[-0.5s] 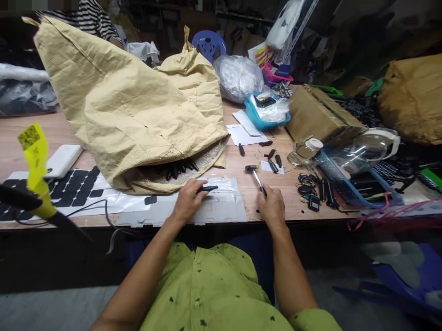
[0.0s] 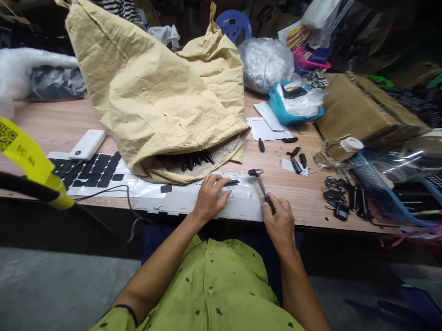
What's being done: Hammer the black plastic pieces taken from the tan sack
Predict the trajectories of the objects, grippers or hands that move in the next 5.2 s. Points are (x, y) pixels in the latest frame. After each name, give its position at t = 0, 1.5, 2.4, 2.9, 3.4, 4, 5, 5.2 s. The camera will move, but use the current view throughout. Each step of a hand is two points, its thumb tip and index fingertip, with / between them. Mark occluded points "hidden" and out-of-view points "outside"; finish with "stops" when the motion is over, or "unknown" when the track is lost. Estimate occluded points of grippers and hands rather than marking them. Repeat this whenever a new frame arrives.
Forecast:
small hammer with black grip: (267, 200) (275, 200) (275, 200) (275, 200) (275, 200) (275, 197) (233, 211) (236, 214)
black cable: (126, 190) (106, 219) (111, 191) (117, 177) (108, 166) stops
black plastic piece: (229, 183) (224, 167) (224, 167) (224, 167) (224, 167) (222, 178) (214, 192) (215, 193)
left hand: (227, 191)/(230, 184) (114, 209)/(114, 217) unknown
right hand: (265, 203)/(263, 193) (163, 209)/(164, 213) (153, 217)/(143, 215) (155, 183)/(149, 179) (206, 191)/(199, 183) (271, 196)/(268, 195) (234, 217)/(225, 199) (238, 217)/(229, 199)

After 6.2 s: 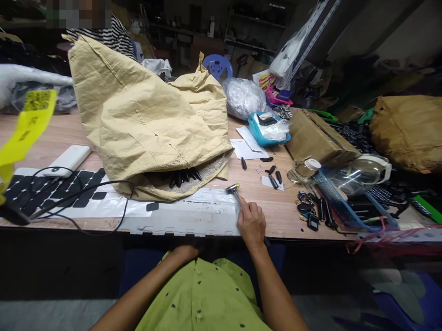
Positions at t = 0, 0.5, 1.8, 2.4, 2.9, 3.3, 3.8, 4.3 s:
small hammer with black grip: (246, 211) (244, 209) (241, 213) (219, 225) (236, 213) (241, 209) stops
black plastic piece: hidden hidden (206, 206) (202, 205) (204, 205) (216, 257) hidden hidden
left hand: (205, 253)/(207, 243) (184, 179)/(178, 182) (202, 208)/(204, 204) (202, 207)/(205, 205) (203, 207)/(203, 203) (205, 252)/(212, 247) (203, 258)/(210, 251) (190, 176)/(184, 178)
right hand: (244, 209)/(238, 197) (243, 211)/(238, 196) (237, 214)/(232, 200) (221, 226)/(212, 211) (234, 212)/(227, 200) (237, 206)/(230, 195) stops

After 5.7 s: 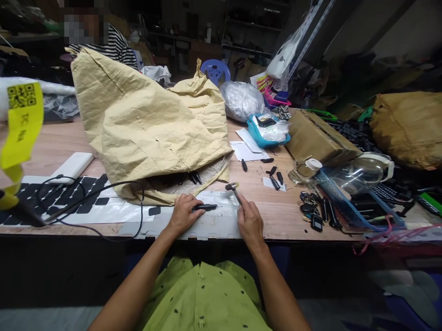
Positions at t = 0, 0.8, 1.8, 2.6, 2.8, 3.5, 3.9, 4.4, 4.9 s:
small hammer with black grip: (242, 208) (223, 226) (252, 210) (253, 211) (253, 212) (250, 210) (252, 208) (229, 222) (221, 229)
black plastic piece: hidden hidden hidden hidden hidden (190, 175) (202, 208) stops
left hand: (202, 209)/(204, 205) (201, 209)/(204, 207) (208, 252)/(211, 241) unknown
right hand: (241, 206)/(235, 194) (222, 226)/(212, 214) (248, 205)/(242, 195) (249, 207)/(245, 195) (247, 207)/(244, 195) (248, 205)/(243, 195) (249, 205)/(245, 195) (228, 220)/(221, 208) (220, 227)/(211, 215)

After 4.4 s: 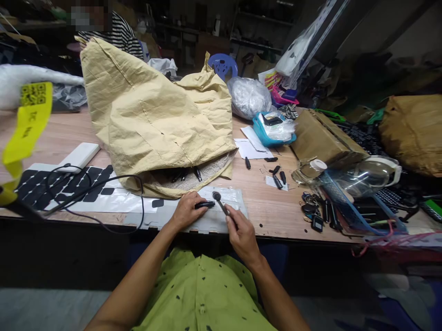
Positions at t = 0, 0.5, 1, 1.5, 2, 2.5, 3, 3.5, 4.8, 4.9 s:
small hammer with black grip: (230, 218) (222, 224) (235, 213) (247, 210) (247, 210) (246, 210) (246, 209) (245, 208) (243, 204) (244, 203)
black plastic piece: (204, 204) (204, 203) (204, 203) (216, 256) hidden hidden hidden hidden hidden hidden
black plastic piece: hidden hidden hidden hidden hidden (197, 174) (203, 186) (206, 202) stops
left hand: (205, 206)/(208, 202) (204, 206)/(209, 204) (203, 207)/(207, 203) (209, 253)/(214, 248) (198, 243)/(202, 235) (204, 182)/(202, 185) (203, 189)/(203, 187) (206, 205)/(207, 201) stops
right hand: (229, 216)/(223, 203) (221, 222)/(213, 209) (233, 212)/(227, 201) (243, 206)/(239, 196) (243, 205)/(238, 196) (242, 206)/(238, 195) (243, 206)/(238, 195) (242, 206)/(236, 197) (240, 200)/(233, 191) (241, 198)/(236, 189)

